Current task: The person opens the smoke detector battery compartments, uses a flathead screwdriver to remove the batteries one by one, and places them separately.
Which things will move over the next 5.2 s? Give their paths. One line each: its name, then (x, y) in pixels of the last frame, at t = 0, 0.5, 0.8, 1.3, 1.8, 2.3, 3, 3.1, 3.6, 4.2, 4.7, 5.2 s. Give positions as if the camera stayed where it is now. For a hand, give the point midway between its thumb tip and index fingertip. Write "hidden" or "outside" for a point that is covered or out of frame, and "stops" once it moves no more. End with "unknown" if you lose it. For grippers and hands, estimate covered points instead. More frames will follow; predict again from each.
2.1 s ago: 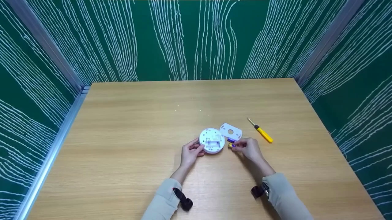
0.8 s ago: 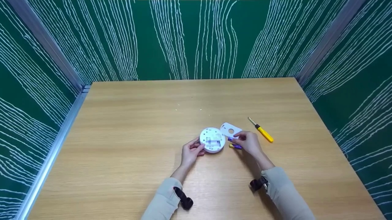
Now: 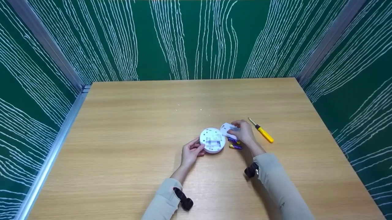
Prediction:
white oval mounting plate: (229, 130) (228, 129) (227, 129) (227, 129) (227, 129) (229, 128) (233, 128) (233, 128) (232, 132) (230, 136) (226, 137) (222, 137)
left hand: (210, 140) (210, 140) (210, 140) (210, 140) (210, 140) (211, 139) (209, 138) (209, 138) (208, 134) (208, 131) stops
right hand: (238, 127) (236, 128) (235, 128) (235, 128) (234, 128) (236, 126) (240, 126) (240, 126) (238, 131) (235, 134) (232, 136) (228, 136)

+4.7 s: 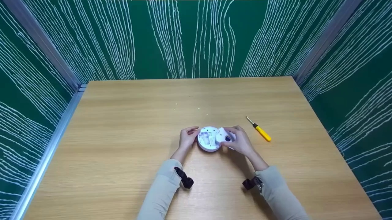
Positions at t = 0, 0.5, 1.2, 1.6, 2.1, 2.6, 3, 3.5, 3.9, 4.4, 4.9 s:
white oval mounting plate: (224, 136) (220, 137) (213, 136) (210, 136) stops
left hand: (207, 128) (207, 127) (204, 131) (205, 133) (206, 134) (206, 134) (206, 134) (207, 134) stops
right hand: (230, 135) (226, 135) (219, 134) (216, 135) (213, 137) (213, 138) (214, 137) (220, 128) (224, 127) stops

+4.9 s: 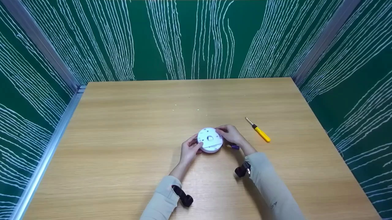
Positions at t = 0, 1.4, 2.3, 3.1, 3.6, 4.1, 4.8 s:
round white smoke detector: (210, 141) (210, 141) (210, 138) (206, 132) stops
left hand: (208, 137) (208, 137) (208, 135) (205, 128) (205, 127) (205, 128) (206, 131)

